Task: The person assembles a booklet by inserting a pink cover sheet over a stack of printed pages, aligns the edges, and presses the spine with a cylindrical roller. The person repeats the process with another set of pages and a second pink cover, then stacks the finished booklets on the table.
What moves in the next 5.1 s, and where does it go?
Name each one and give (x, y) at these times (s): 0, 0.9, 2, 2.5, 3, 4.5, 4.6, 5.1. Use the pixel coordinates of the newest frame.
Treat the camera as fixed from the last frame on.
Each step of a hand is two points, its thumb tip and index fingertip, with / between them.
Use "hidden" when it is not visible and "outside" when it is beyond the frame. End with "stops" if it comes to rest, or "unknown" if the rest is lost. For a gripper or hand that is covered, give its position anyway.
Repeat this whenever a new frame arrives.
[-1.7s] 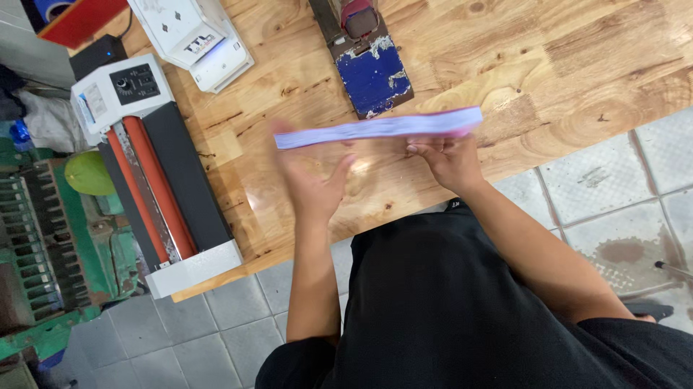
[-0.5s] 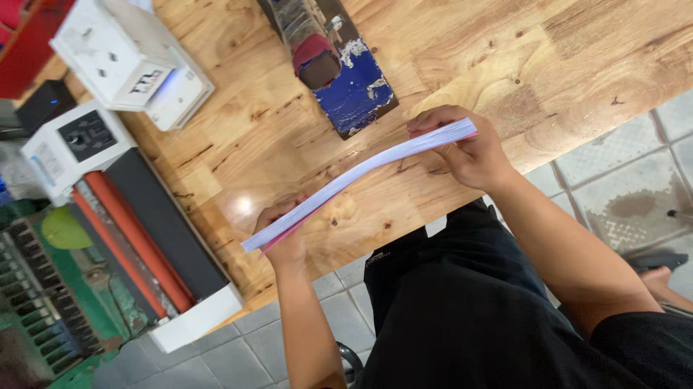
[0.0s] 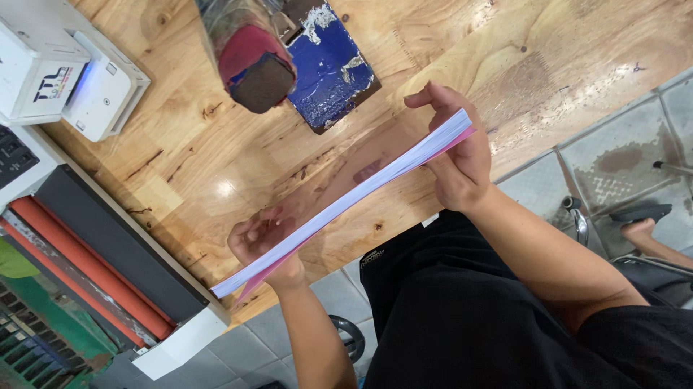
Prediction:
paper stack with pink covers: (346, 199) (360, 205) (350, 212) (345, 204) (329, 213) (351, 201) (349, 202) (364, 165)
left hand: (293, 224)/(251, 221) (292, 234)/(271, 229) (276, 236)/(266, 236) (270, 247)/(263, 241) (244, 252)/(242, 248) (276, 242)/(220, 237) (266, 252)/(223, 237) (305, 208)/(265, 205)
right hand: (420, 144)/(433, 89) (444, 155)/(450, 107) (431, 152)/(453, 109) (429, 164)/(436, 124) (418, 170)/(426, 124) (416, 155)/(440, 108) (411, 168)/(445, 111) (424, 136)/(421, 106)

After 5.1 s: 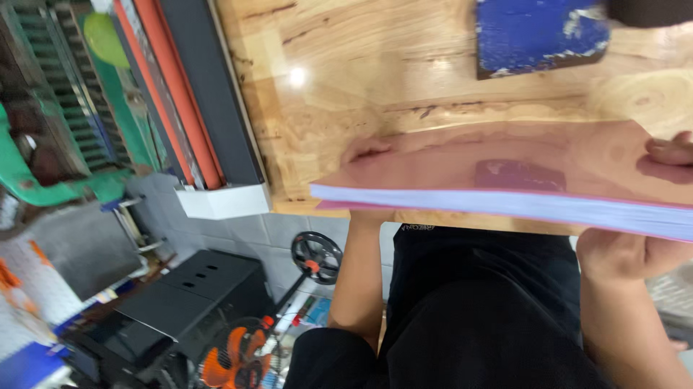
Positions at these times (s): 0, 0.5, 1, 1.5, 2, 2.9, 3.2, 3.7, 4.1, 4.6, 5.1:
paper stack with pink covers: (509, 178) (507, 165) (512, 194) (475, 206) (466, 206) (412, 213) (406, 200) (411, 201) (410, 202) (424, 202) (424, 201)
left hand: (402, 175)/(362, 147) (412, 165)/(388, 134) (397, 188)/(375, 161) (376, 189)/(347, 168) (364, 185)/(351, 168) (306, 177)/(299, 174) (294, 175)/(290, 167) (301, 176)/(297, 169) (307, 178)/(299, 171) (321, 190)/(312, 172) (322, 189)/(311, 172)
right hand: (631, 204)/(648, 160) (656, 168)/(653, 156) (653, 230)/outside (618, 233)/outside (601, 234)/outside (581, 224)/(587, 226) (577, 224)/(629, 200) (579, 217)/(641, 202) (560, 229)/(627, 196) (570, 221)/(635, 186) (574, 225)/(664, 200)

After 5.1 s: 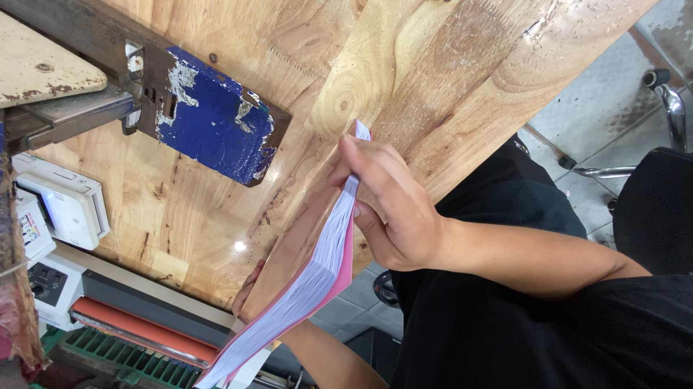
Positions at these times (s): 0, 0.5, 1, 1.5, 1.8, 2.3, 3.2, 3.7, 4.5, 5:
paper stack with pink covers: (298, 254) (299, 256) (301, 251) (302, 251) (305, 247) (317, 239) (311, 208) (230, 130) (236, 63) (231, 33)
left hand: (262, 294)/(253, 285) (262, 292)/(252, 285) (261, 287)/(253, 282) (268, 281)/(243, 280) (270, 287)/(249, 277) (272, 271)/(257, 278) (288, 245)/(269, 250) (231, 218)/(210, 211) (237, 156)/(232, 148) (228, 139)/(214, 131)
right hand: (350, 201)/(346, 145) (349, 199)/(335, 160) (349, 186)/(331, 163) (351, 186)/(333, 152) (352, 187)/(333, 164) (361, 178)/(351, 179) (371, 150)/(355, 146) (325, 27)/outside outside outside

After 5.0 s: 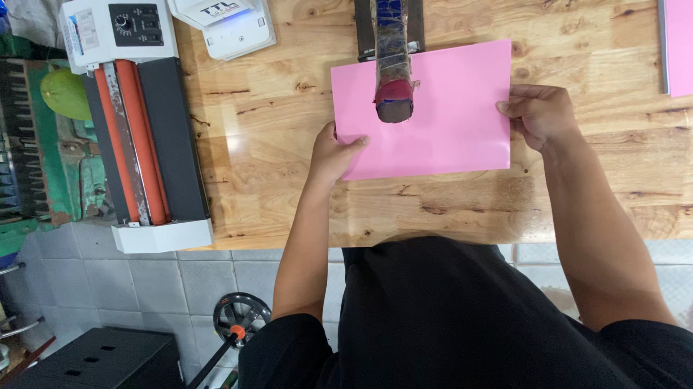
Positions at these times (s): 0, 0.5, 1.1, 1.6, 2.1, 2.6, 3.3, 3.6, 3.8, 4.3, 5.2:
paper stack with pink covers: (424, 112) (438, 108) (443, 113) (443, 114) (444, 113) (444, 115) (443, 115) (443, 115) (444, 113) (437, 113) (442, 116)
heavy-duty stapler with taped lever: (391, 32) (391, 32) (391, 32) (391, 32) (391, 32) (391, 32) (391, 32) (391, 32) (391, 32) (402, 40) (420, 52)
left hand: (368, 138)/(358, 125) (372, 129)/(366, 126) (365, 126)/(354, 121) (357, 122)/(350, 111) (365, 159)/(360, 149) (365, 160)/(360, 149) (365, 161)/(358, 149) (365, 161)/(357, 149) (357, 155)/(347, 140) unknown
right hand: (501, 104)/(498, 93) (517, 100)/(515, 90) (521, 103)/(519, 94) (520, 100)/(517, 92) (521, 97)/(516, 84) (521, 100)/(517, 89) (519, 100)/(512, 90) (520, 100)/(513, 92) (519, 99)/(514, 90) (514, 101)/(511, 91) (511, 106)/(510, 97)

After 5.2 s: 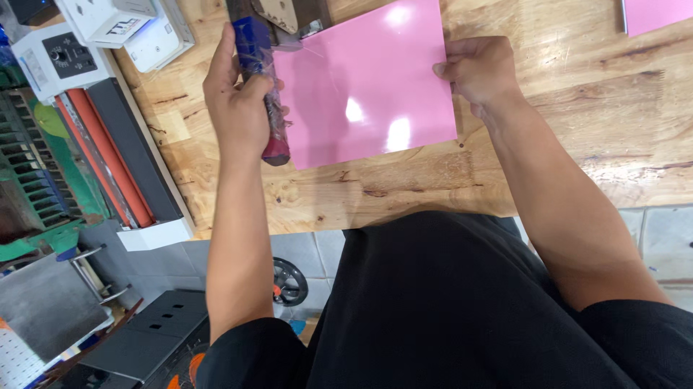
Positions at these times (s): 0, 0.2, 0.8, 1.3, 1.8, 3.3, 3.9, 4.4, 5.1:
paper stack with pink covers: (366, 89) (361, 90) (360, 88) (367, 89) (370, 87) (371, 85) (372, 87) (382, 79) (368, 76)
heavy-duty stapler with taped lever: (263, 49) (261, 45) (265, 40) (259, 43) (259, 43) (255, 39) (258, 44) (270, 0) (251, 62)
left hand: (265, 81)/(225, 20) (265, 84)/(224, 34) (277, 93)/(221, 33) (273, 93)/(219, 33) (272, 93)/(219, 32) (270, 86)/(219, 31) (289, 97)/(223, 34) (297, 75)/(243, 14) (283, 99)/(280, 105)
right hand: (438, 65)/(440, 52) (436, 67)/(439, 53) (435, 69)/(435, 56) (441, 68)/(442, 55) (445, 62)/(445, 51) (447, 62)/(448, 50) (448, 62)/(448, 50) (456, 53)/(453, 43) (449, 51)/(451, 34)

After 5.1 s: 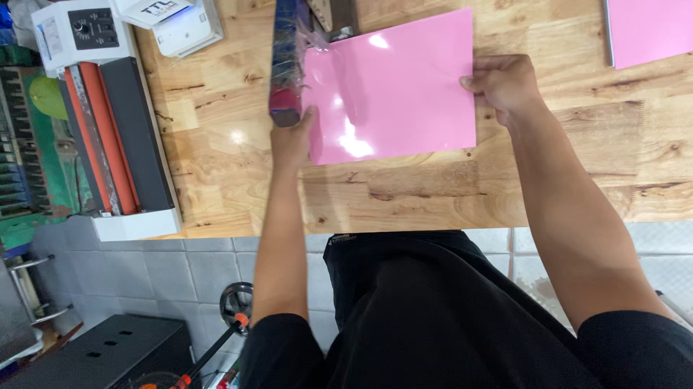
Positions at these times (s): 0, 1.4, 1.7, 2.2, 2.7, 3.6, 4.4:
paper stack with pink covers: (390, 92) (287, 111) (286, 110) (286, 108) (284, 108) (286, 107) (283, 112)
heavy-duty stapler with taped lever: (298, 38) (298, 38) (298, 38) (298, 38) (298, 38) (298, 38) (288, 79)
left hand: (309, 103)/(303, 110) (237, 117)/(229, 95) (236, 114)/(229, 92) (237, 113)/(236, 97) stops
right hand: (464, 78)/(465, 66) (344, 98)/(358, 78) (342, 95)/(356, 79) (345, 95)/(353, 79) (343, 95)/(352, 80) (347, 96)/(359, 82) (259, 67)/(274, 72)

